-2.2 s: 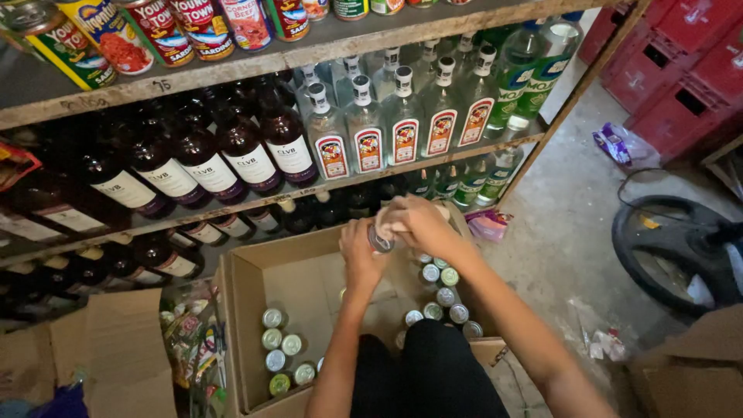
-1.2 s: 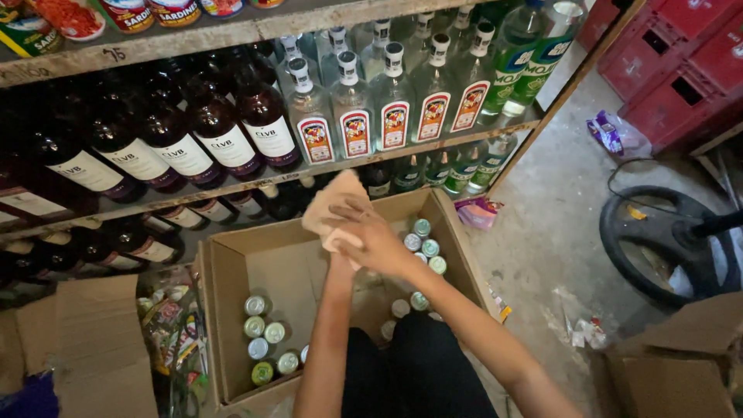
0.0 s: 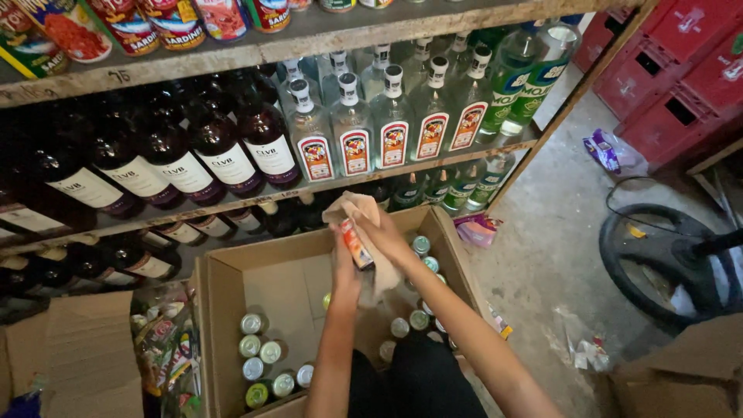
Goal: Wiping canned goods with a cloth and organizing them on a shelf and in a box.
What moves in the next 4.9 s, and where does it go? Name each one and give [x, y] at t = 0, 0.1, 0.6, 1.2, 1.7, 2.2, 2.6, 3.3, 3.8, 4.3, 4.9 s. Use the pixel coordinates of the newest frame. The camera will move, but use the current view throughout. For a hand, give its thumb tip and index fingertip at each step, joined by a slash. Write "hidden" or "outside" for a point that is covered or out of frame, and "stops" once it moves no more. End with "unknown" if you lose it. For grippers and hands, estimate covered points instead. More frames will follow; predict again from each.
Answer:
beige cloth: [369, 232] [361, 213] [360, 210] [351, 253] [355, 241] [326, 226] [321, 225] [333, 98] [337, 113] [403, 256] [433, 302]
orange and white Uni Pak can: [355, 244] [355, 242] [363, 249] [321, 249] [320, 255] [332, 269] [330, 266] outside outside stops
left hand: [336, 225]/[354, 224] [331, 229]/[353, 222] [334, 241]/[361, 235] [296, 245]/[323, 237] [289, 247]/[315, 239] [297, 253]/[323, 242] [310, 252]/[324, 241] outside outside [334, 215]/[321, 200] [387, 281]/[381, 282]
right hand: [356, 213]/[353, 200] [360, 210]/[356, 198] [362, 208]/[359, 204] [364, 268]/[351, 243] [363, 240]/[362, 217] [345, 237]/[346, 212] [333, 228]/[329, 211] [309, 33]/outside [296, 45]/outside [388, 221]/[388, 222] [400, 276]/[405, 259]

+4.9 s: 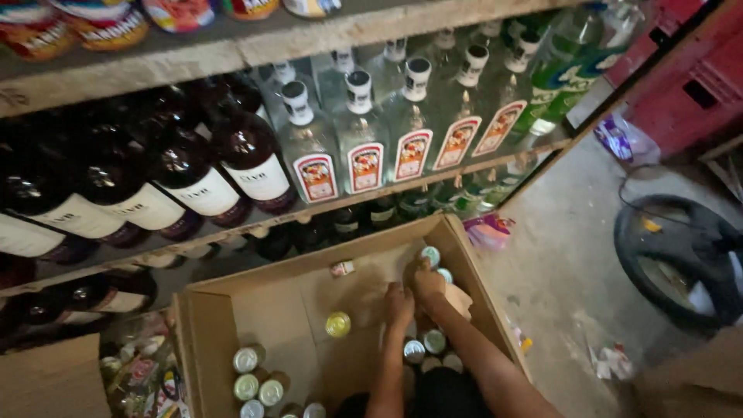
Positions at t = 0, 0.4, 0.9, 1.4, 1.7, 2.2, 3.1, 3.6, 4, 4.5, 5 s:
beige cloth: [457, 302] [454, 290] [422, 269] [392, 278] [398, 274] [414, 275] [382, 274] [371, 303] [380, 297] [389, 297] [349, 261]
green Young's Town sardine can: hidden hidden [387, 280] [385, 285] [380, 288] [380, 289] [380, 289] [370, 283] [362, 278] [352, 273] [360, 287]
left hand: [410, 284]/[402, 285] [408, 285]/[397, 269] [404, 290]/[374, 265] [390, 284]/[368, 263] [393, 287]/[363, 269] [396, 295]/[360, 272] [401, 294]/[366, 274] [344, 271]/[355, 262] [340, 278]/[364, 263] [328, 274]/[342, 258] [326, 263]/[350, 243]
right hand: [420, 275]/[425, 255] [413, 282]/[417, 266] [416, 266]/[420, 236] [392, 302]/[385, 295] [398, 285]/[398, 279] [390, 295]/[384, 293] [388, 281]/[381, 272] [380, 313]/[372, 275] [390, 307]/[370, 293] [406, 306]/[384, 299] [357, 261]/[356, 227]

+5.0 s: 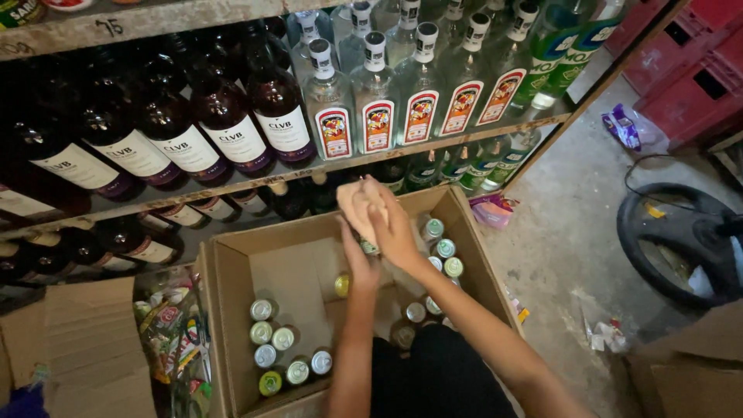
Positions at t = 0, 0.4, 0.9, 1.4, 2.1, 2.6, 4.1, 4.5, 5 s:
beige cloth: [360, 209] [354, 210] [383, 220] [375, 204] [416, 111] [421, 60] [467, 282] [446, 256] [417, 246]
green Young's Town sardine can: [368, 243] [368, 235] [369, 225] [362, 229] outside outside hidden hidden hidden
green and yellow Young's Town sardine can: hidden hidden hidden hidden hidden hidden hidden [425, 236] [378, 232]
left hand: [339, 219]/[360, 204] [344, 222]/[346, 208] [353, 221]/[367, 219] [347, 222]/[361, 220] outside outside [419, 266]/[415, 264] [430, 252]/[415, 229] [384, 236]/[367, 217]
right hand: [367, 209]/[367, 180] [360, 219]/[363, 191] [390, 188]/[380, 179] [373, 176]/[362, 174] [410, 70]/[399, 1] outside [432, 272]/[433, 267] [430, 247]/[421, 217] [403, 232]/[392, 223]

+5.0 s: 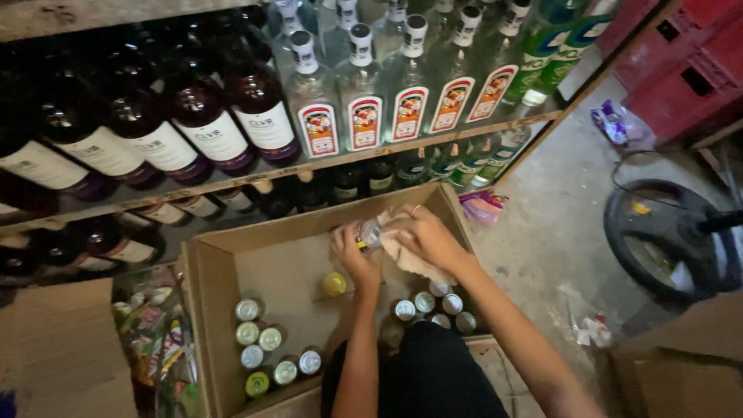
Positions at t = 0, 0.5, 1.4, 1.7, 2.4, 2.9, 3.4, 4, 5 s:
beige cloth: [409, 251] [420, 243] [408, 231] [375, 232] [365, 215] [319, 208] [331, 217] [402, 204] [450, 53]
green and yellow Young's Town sardine can: [368, 236] [370, 242] [362, 234] [355, 223] [335, 191] [319, 204] [304, 217] [321, 187] outside
left hand: [375, 239]/[357, 220] [376, 251]/[361, 230] [369, 226]/[347, 224] [374, 229]/[369, 219] [323, 202]/[339, 191] [290, 196]/[306, 177] [284, 196]/[309, 180] [285, 165]/[318, 161] outside
right hand: [394, 236]/[383, 227] [383, 237]/[376, 228] [397, 222]/[390, 204] [374, 241]/[380, 202] [359, 168]/[363, 160] [320, 235]/[319, 163] [336, 234]/[334, 188] [400, 169]/[408, 177] outside

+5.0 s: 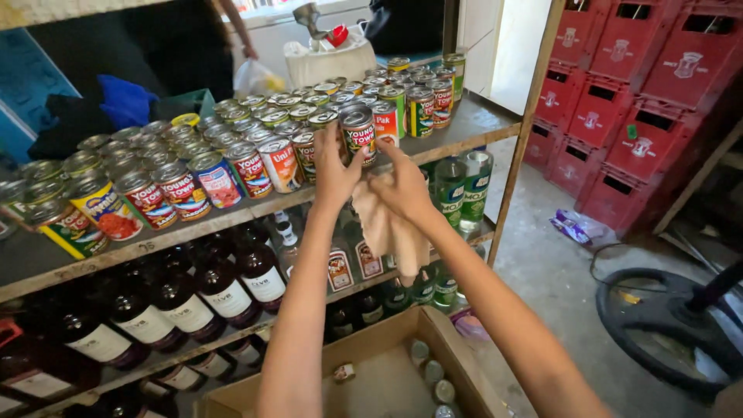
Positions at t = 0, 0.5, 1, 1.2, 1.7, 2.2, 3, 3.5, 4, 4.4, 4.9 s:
beige cloth: [390, 230] [440, 222] [447, 221] [450, 234] [449, 378] outside outside outside outside outside outside
green and yellow Young's Town sardine can: [358, 134] [426, 123] [418, 112] stops
small yellow and red can: hidden hidden hidden hidden hidden hidden hidden [380, 385] [372, 398] stops
small can with silver lid: hidden hidden hidden hidden hidden hidden hidden [369, 393] [357, 407] stops
left hand: [364, 147]/[334, 117] [420, 140]/[406, 111] [414, 142]/[415, 134] [416, 161]/[420, 141] [394, 340]/[391, 333] outside outside [395, 411]/[372, 402] outside outside outside
right hand: [373, 180]/[380, 139] [424, 175]/[438, 132] [428, 173]/[425, 134] [421, 178]/[418, 145] [429, 339]/[425, 322] outside outside [415, 406]/[413, 377] outside outside outside/[414, 406]

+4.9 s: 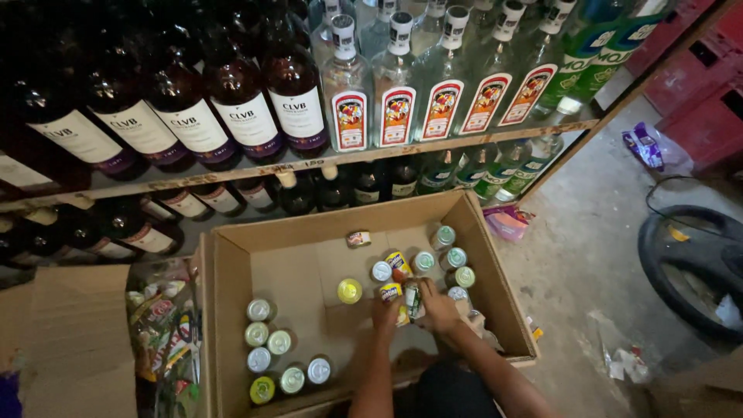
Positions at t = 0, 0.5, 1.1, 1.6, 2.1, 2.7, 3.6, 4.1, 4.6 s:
beige cloth: [471, 325] [460, 337] [474, 332] hidden hidden outside hidden hidden hidden
large yellow Argentina can: [392, 300] [399, 305] [397, 313] outside hidden hidden hidden hidden hidden
green and white can: [413, 298] [417, 302] [437, 280] hidden hidden outside hidden hidden hidden
left hand: [405, 292]/[398, 291] [391, 296]/[408, 286] [382, 292]/[411, 287] [270, 261]/[412, 243] unknown
right hand: [423, 313]/[421, 278] [413, 329]/[420, 282] [429, 292]/[424, 250] unknown

